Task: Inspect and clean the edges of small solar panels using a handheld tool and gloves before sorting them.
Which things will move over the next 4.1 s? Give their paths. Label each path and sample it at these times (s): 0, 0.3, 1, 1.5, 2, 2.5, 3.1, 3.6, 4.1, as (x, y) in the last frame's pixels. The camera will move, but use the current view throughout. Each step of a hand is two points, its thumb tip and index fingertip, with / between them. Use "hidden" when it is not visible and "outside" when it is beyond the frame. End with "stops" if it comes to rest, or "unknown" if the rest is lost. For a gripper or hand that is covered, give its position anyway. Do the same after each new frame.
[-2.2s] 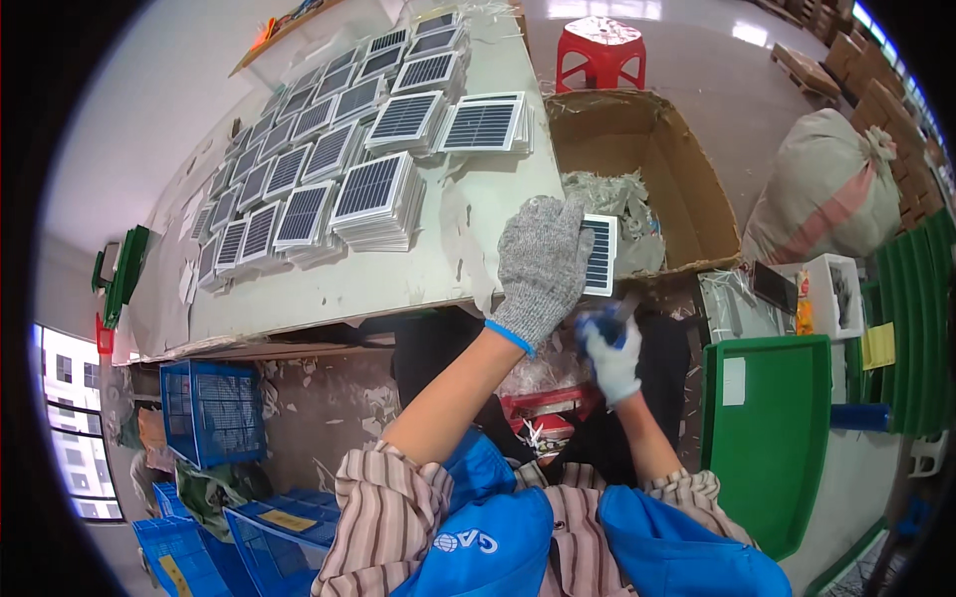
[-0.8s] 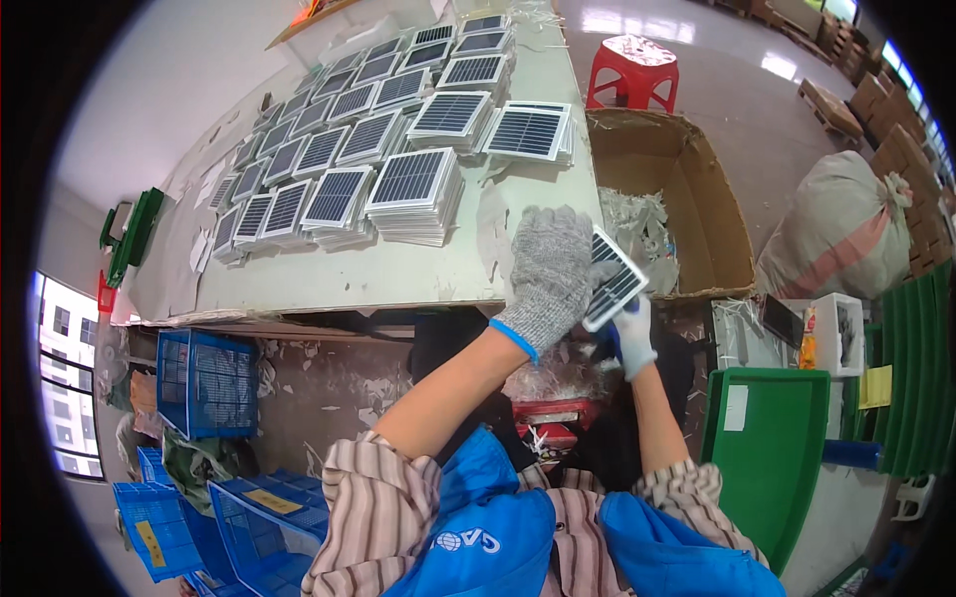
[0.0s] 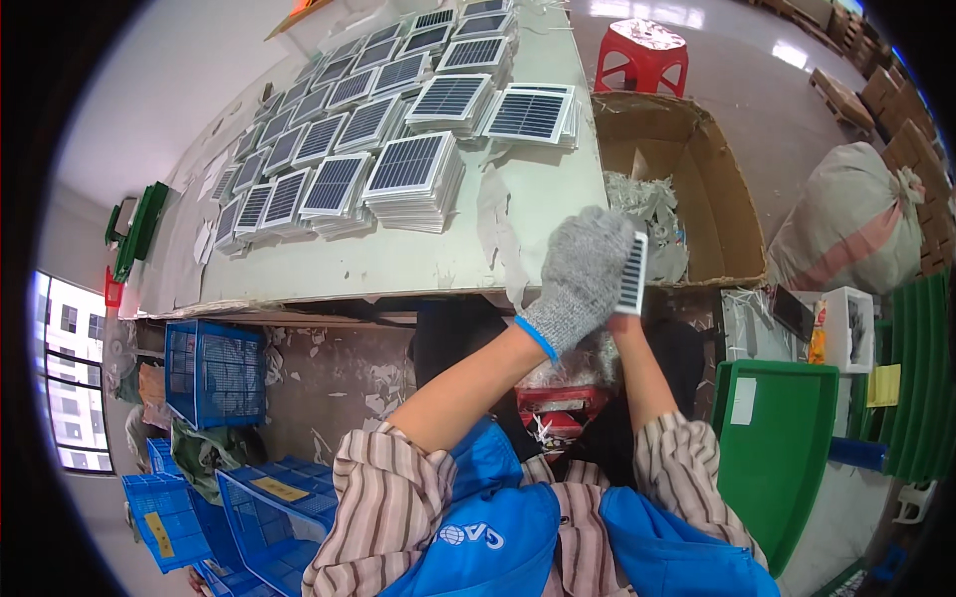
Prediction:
small solar panel: (621, 272) (616, 264) (615, 261) (637, 276) (757, 406) (743, 400) stops
small solar panel: (527, 113) (527, 113) (527, 113) (527, 113) (552, 106) (616, 257) (624, 255) (610, 258) (620, 263)
blue-handled scraper knife: (641, 295) (645, 296) (663, 294) (678, 293) (791, 394) (696, 341) (645, 309) (637, 290) (649, 307)
left hand: (613, 252)/(612, 224) (607, 254)/(604, 224) (602, 252)/(603, 218) (624, 212)/(624, 158) (504, 99)/(535, 84) (608, 247)/(601, 220) (623, 237)/(612, 207) (599, 246)/(589, 227) (613, 239)/(614, 219)
right hand: (610, 244)/(607, 224) (612, 296)/(608, 289) (595, 257)/(610, 237) (672, 314)/(669, 283) (771, 403)/(781, 410) (677, 347)/(684, 339) (609, 312)/(629, 291) (603, 289)/(604, 280) (615, 313)/(621, 306)

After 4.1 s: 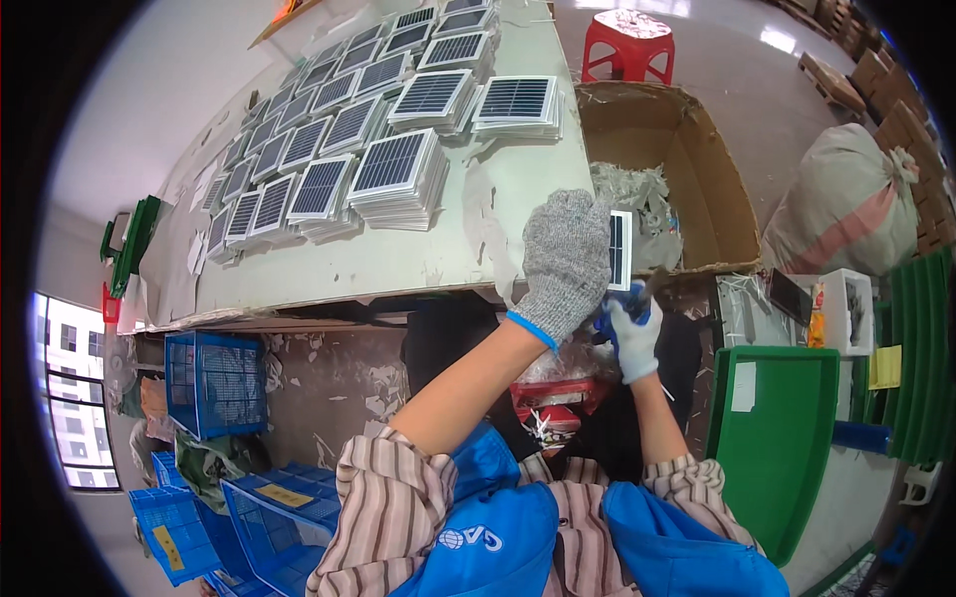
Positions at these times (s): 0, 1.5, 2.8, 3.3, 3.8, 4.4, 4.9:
small solar panel: (609, 251) (600, 250) (608, 257) (616, 263) (736, 318) (746, 387) (746, 387)
small solar panel: (514, 99) (514, 99) (514, 99) (514, 99) (515, 100) (540, 167) (527, 190)
blue-handled scraper knife: (642, 296) (576, 359) (624, 306) (662, 250) (778, 323) (783, 376) (711, 321)
left hand: (601, 228)/(601, 207) (590, 245)/(589, 215) (595, 240)/(594, 218) (601, 241)/(615, 218) (525, 130)/(526, 92) (511, 179)/(543, 160) (518, 215)/(528, 193)
right hand: (608, 303)/(613, 296) (566, 376)/(570, 369) (599, 294)/(609, 283) (637, 256)/(653, 228) (753, 322)/(754, 333) (767, 378)/(775, 380) (693, 326)/(702, 312)

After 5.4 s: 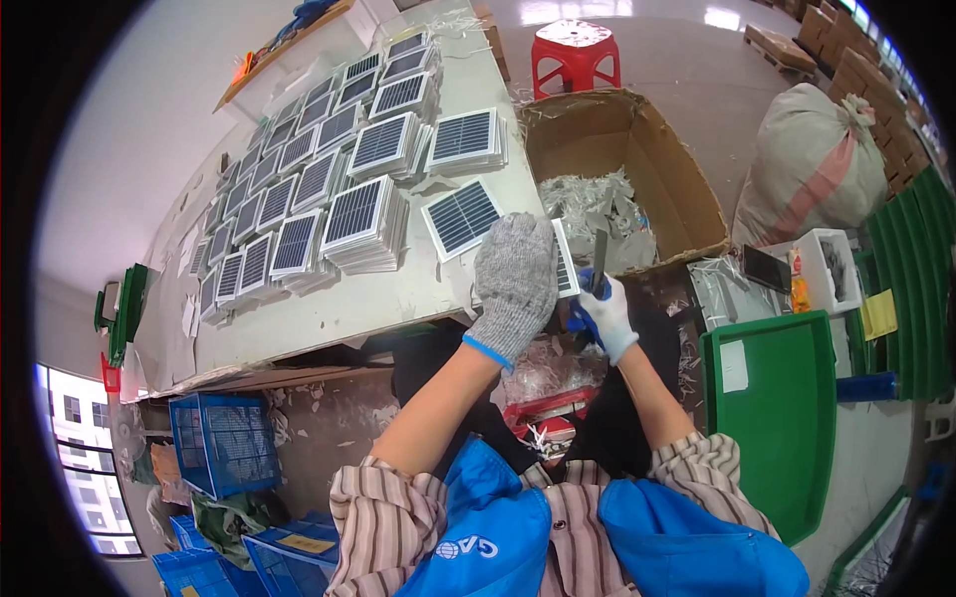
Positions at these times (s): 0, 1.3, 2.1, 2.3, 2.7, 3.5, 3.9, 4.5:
small solar panel: (554, 261) (560, 271) (575, 266) (573, 275) (568, 263) (562, 269) (573, 269) (568, 275)
blue-handled scraper knife: (597, 273) (602, 291) (569, 221) (562, 207) (599, 268) (601, 283) (546, 373) (603, 243)
left hand: (550, 247)/(545, 226) (550, 257)/(535, 241) (566, 243)/(559, 226) (578, 253)/(564, 233) (556, 248)/(552, 230) (546, 257)/(529, 232) (556, 253)/(551, 232) (552, 254)/(555, 235)
right hand: (571, 286)/(573, 282) (572, 313)/(568, 304) (550, 289)/(579, 264) (575, 237)/(551, 238) (566, 296)/(568, 288) (569, 293)/(566, 282) (531, 396)/(535, 382) (570, 252)/(586, 229)

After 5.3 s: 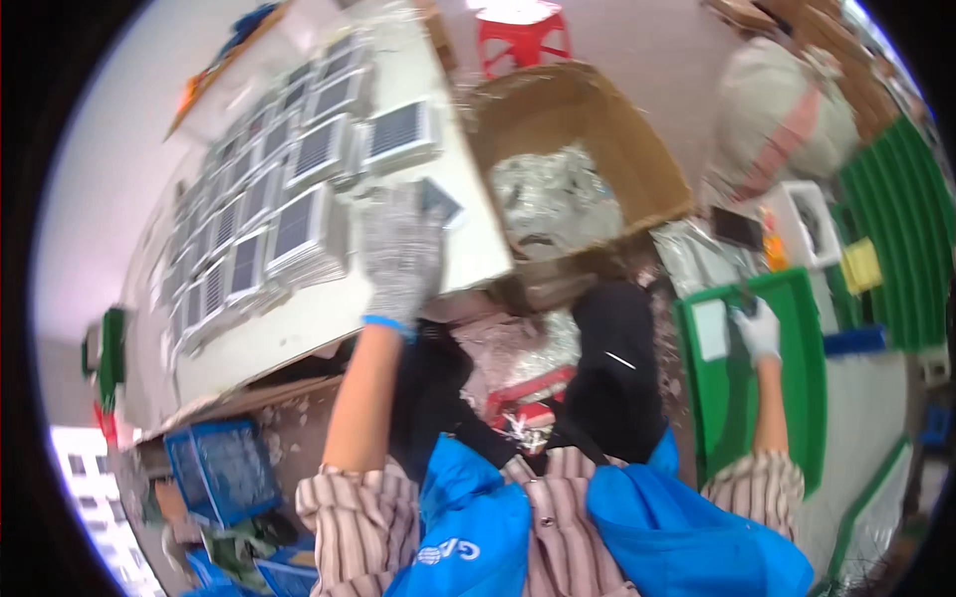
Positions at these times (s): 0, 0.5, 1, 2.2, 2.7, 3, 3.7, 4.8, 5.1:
small solar panel: (430, 206) (508, 242) (506, 243) (501, 261) (496, 253) (517, 245) (502, 255) (693, 285) (713, 326)
blue-handled scraper knife: (745, 298) (552, 237) hidden hidden (518, 362) (516, 360) (512, 354) (744, 272) (737, 310)
left hand: (437, 216)/(416, 186) (498, 232)/(500, 203) (511, 226)/(501, 200) (506, 228)/(501, 206) (498, 240)/(501, 212) (498, 238)/(493, 213) (498, 239)/(493, 217) (413, 147)/(395, 138) (390, 158)/(411, 128)
right hand: (733, 309)/(740, 306) (523, 261)/(524, 253) (541, 233)/(519, 221) (520, 222)/(492, 215) (509, 354)/(511, 340) (522, 257)/(520, 242) (512, 356)/(512, 343) (714, 294)/(716, 293) (725, 321)/(736, 323)

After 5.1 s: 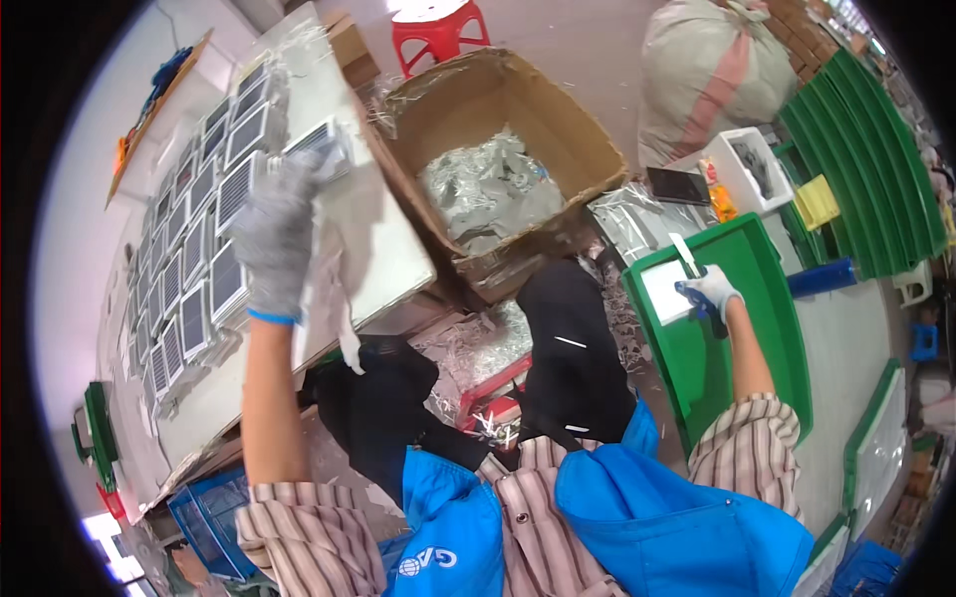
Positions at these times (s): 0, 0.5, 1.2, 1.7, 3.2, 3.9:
small solar panel: (309, 154) (403, 267) (394, 285) (400, 276) (390, 275) (394, 285)
blue-handled scraper knife: (693, 270) (477, 245) (487, 267) (494, 283) hidden (483, 243)
left hand: (301, 190)/(314, 155) (406, 244)/(400, 226) (429, 237)/(412, 218) (420, 251)/(417, 222) (412, 258)/(403, 233) (426, 242)/(415, 227)
right hand: (683, 283)/(695, 284) (456, 277)/(457, 264) (444, 224)/(422, 219) (464, 322)/(460, 310) (460, 229)/(434, 218) (457, 273)/(459, 271)

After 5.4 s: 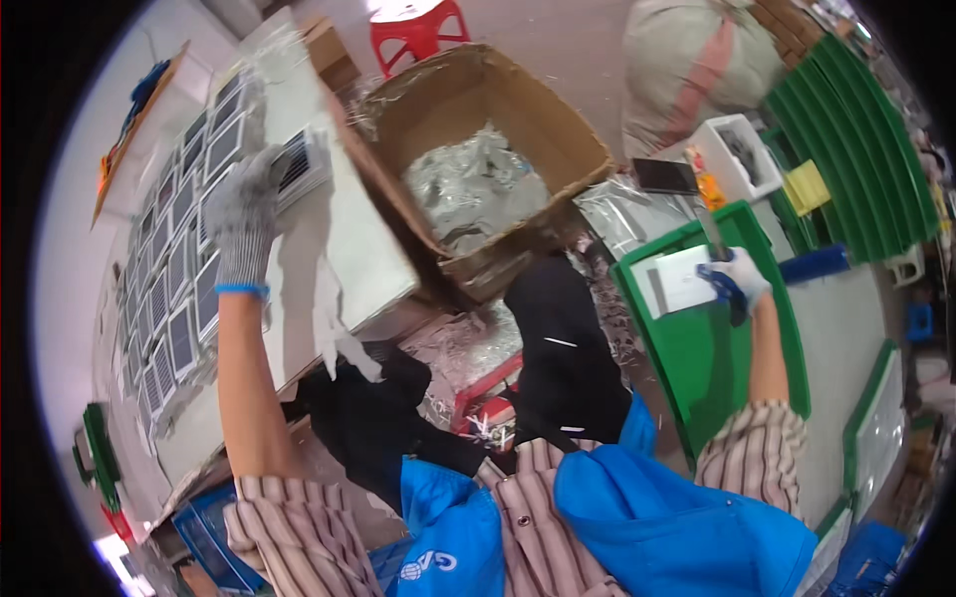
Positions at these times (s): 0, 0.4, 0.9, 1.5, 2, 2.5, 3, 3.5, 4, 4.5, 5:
small solar panel: (686, 278) (669, 287) (642, 302) stops
small solar panel: (290, 163) (373, 236) (404, 270) (411, 275) (408, 269) (401, 273) (389, 279) (409, 270) (401, 282) (409, 272) (408, 272)
blue-handled scraper knife: (717, 248) (654, 238) (470, 320) (428, 212) (484, 282) (489, 294) (456, 250) (464, 368) (408, 203) (467, 353) (455, 214)
left hand: (278, 172)/(283, 148) (403, 251)/(381, 223) (396, 251)/(390, 235) (411, 250)/(389, 235) (402, 257)/(399, 229) (399, 251)/(385, 223) (399, 258)/(376, 240) (407, 252)/(398, 223) (408, 241)/(389, 225) (403, 256)/(391, 233) (401, 254)/(394, 232)
right hand: (700, 269)/(715, 274) (638, 246)/(636, 233) (447, 345)/(446, 330) (438, 238)/(417, 250) (458, 306)/(458, 300) (457, 334)/(460, 313) (432, 268)/(427, 264) (456, 373)/(454, 353) (436, 226)/(407, 232) (449, 365)/(455, 346) (432, 235)/(434, 214)

